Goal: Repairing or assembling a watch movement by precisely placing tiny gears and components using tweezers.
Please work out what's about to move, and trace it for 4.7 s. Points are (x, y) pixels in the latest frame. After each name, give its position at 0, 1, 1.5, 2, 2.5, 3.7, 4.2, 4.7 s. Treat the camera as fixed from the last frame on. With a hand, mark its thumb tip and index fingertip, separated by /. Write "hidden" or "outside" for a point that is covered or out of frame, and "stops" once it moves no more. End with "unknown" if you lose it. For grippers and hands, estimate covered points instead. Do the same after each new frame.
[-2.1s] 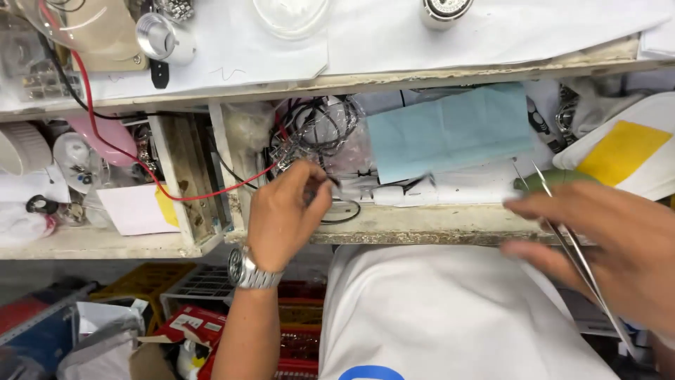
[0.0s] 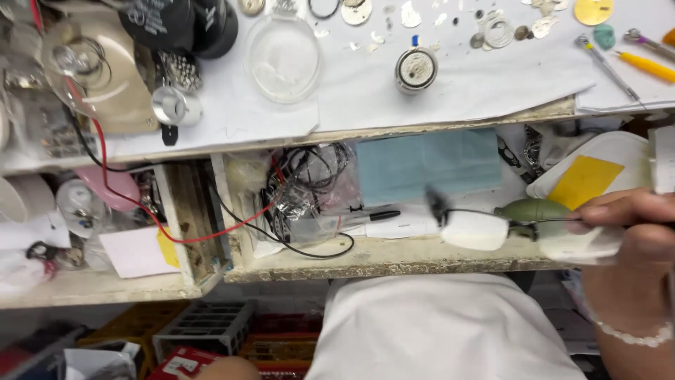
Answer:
metal tweezers: hidden hidden hidden hidden (573, 158) (598, 140) (573, 224) (469, 211)
light blue paper sheet: (429, 166) (429, 166) (429, 166) (429, 166) (429, 166) (429, 166) (440, 164) (361, 163)

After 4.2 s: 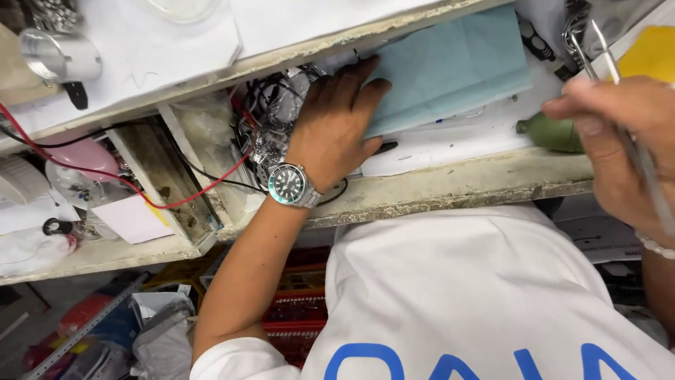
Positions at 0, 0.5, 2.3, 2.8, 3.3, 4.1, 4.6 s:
metal tweezers: (631, 132) (486, 128) (530, 170) (495, 200) (449, 217) (487, 218) (544, 216)
light blue paper sheet: (443, 72) (330, 87) (279, 142) stops
clear plastic tub of watch parts: hidden (441, 79) (450, 105) (444, 107) (447, 104) (434, 108) (432, 105)
left hand: (378, 141)/(382, 88) (263, 126)/(267, 133) (337, 136)/(377, 107) (336, 142)/(381, 111) (334, 140)/(374, 122) (331, 143)/(370, 113) (327, 141)/(367, 108)
right hand: (585, 116)/(578, 82) (493, 123)/(496, 130) (580, 184)/(560, 169) (507, 213)/(503, 187) (440, 210)/(437, 202) (468, 204)/(473, 194) (512, 194)/(518, 193)

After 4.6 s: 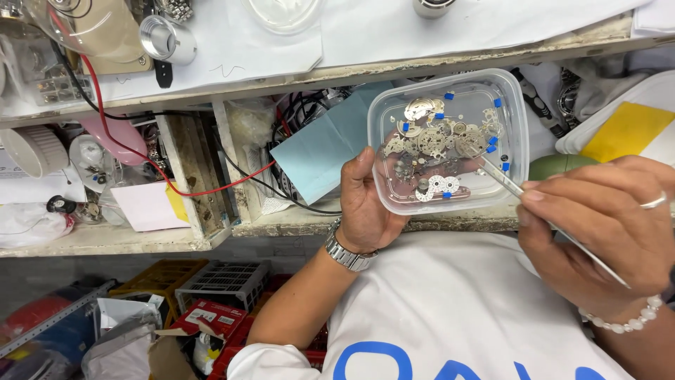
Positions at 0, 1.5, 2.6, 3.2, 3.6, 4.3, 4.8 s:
metal tweezers: (551, 220) (564, 191) (580, 206) (549, 221) (566, 218) (542, 186) (524, 184)
left hand: (368, 150)/(404, 129) (370, 152)/(402, 152) (371, 154)/(398, 167) (368, 154)/(402, 151) (371, 167)/(400, 157) (374, 159)/(395, 172) (381, 163)/(423, 143)
right hand: (525, 202)/(531, 200) (549, 187)/(556, 181) (560, 193)/(566, 182) (534, 208)/(530, 203) (543, 206)/(546, 198) (527, 179)/(530, 173) (513, 176)/(513, 168)

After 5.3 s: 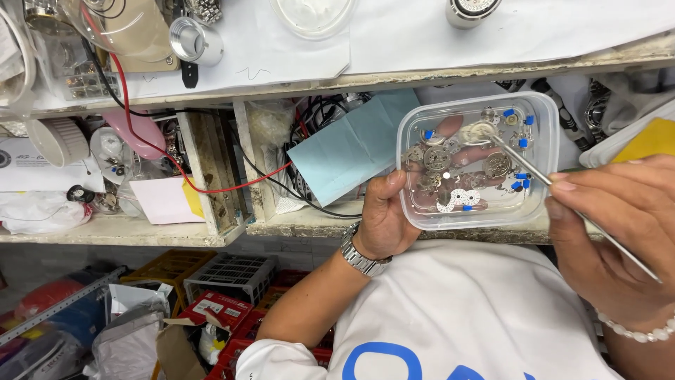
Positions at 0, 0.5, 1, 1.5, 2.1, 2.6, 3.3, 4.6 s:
metal tweezers: (575, 207) (520, 225) (557, 207) (523, 194) (534, 198) (543, 228) (541, 219) (541, 233)
left hand: (400, 174)/(432, 161) (403, 164)/(449, 134) (404, 164)/(453, 133) (407, 162)/(446, 139) (400, 160)/(453, 131) (396, 154)/(447, 129) (400, 159)/(454, 134) (399, 162)/(452, 134)
right hand: (555, 195)/(559, 191) (511, 213)/(511, 212) (531, 193)/(534, 188) (510, 188)/(511, 184) (525, 200)/(526, 193) (552, 238)/(553, 229) (522, 216)/(523, 208) (535, 238)/(531, 224)

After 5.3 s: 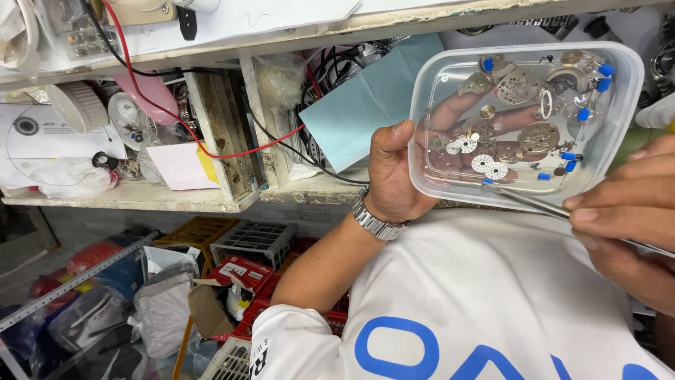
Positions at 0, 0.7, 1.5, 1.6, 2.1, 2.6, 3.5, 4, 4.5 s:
metal tweezers: (585, 220) (585, 221) (602, 205) (613, 204) (646, 188) (622, 182) (583, 171) (590, 172) (596, 172)
clear plastic tub of watch parts: (523, 125) (520, 115) (516, 107) (517, 104) (517, 111) (515, 111) stops
left hand: (407, 123)/(480, 97) (415, 118)/(479, 92) (415, 113)/(479, 86) (416, 109)/(480, 82) (418, 110)/(483, 82) (414, 99)/(480, 86) (411, 91)/(473, 85) (411, 95)/(474, 83) (416, 95)/(480, 82)
right hand: (593, 231)/(585, 218) (571, 226)/(565, 209) (592, 211)/(590, 200) (599, 211)/(599, 199) (652, 209)/(648, 190) unknown

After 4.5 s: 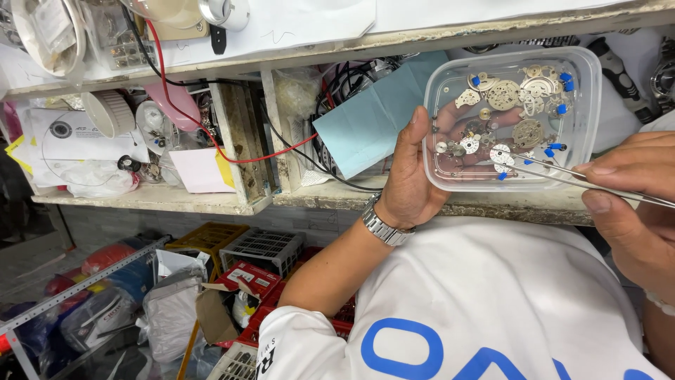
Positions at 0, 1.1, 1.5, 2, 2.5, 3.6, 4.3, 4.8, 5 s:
metal tweezers: (591, 182) outside outside outside outside outside outside outside outside
clear plastic tub of watch parts: (510, 119) (494, 116) (498, 100) (505, 94) (519, 92) stops
watch movement in round metal holder: hidden outside outside outside outside outside outside (453, 18) outside
left hand: (421, 107)/(481, 97) (445, 89)/(473, 82) (454, 84)/(474, 73) (469, 89)/(462, 59) (489, 111)/(460, 56) outside outside (473, 31)/outside (501, 12)/outside
right hand: (593, 194)/(594, 177) outside outside outside outside (656, 15)/outside (654, 18)/outside (642, 18)/outside (650, 13)/outside

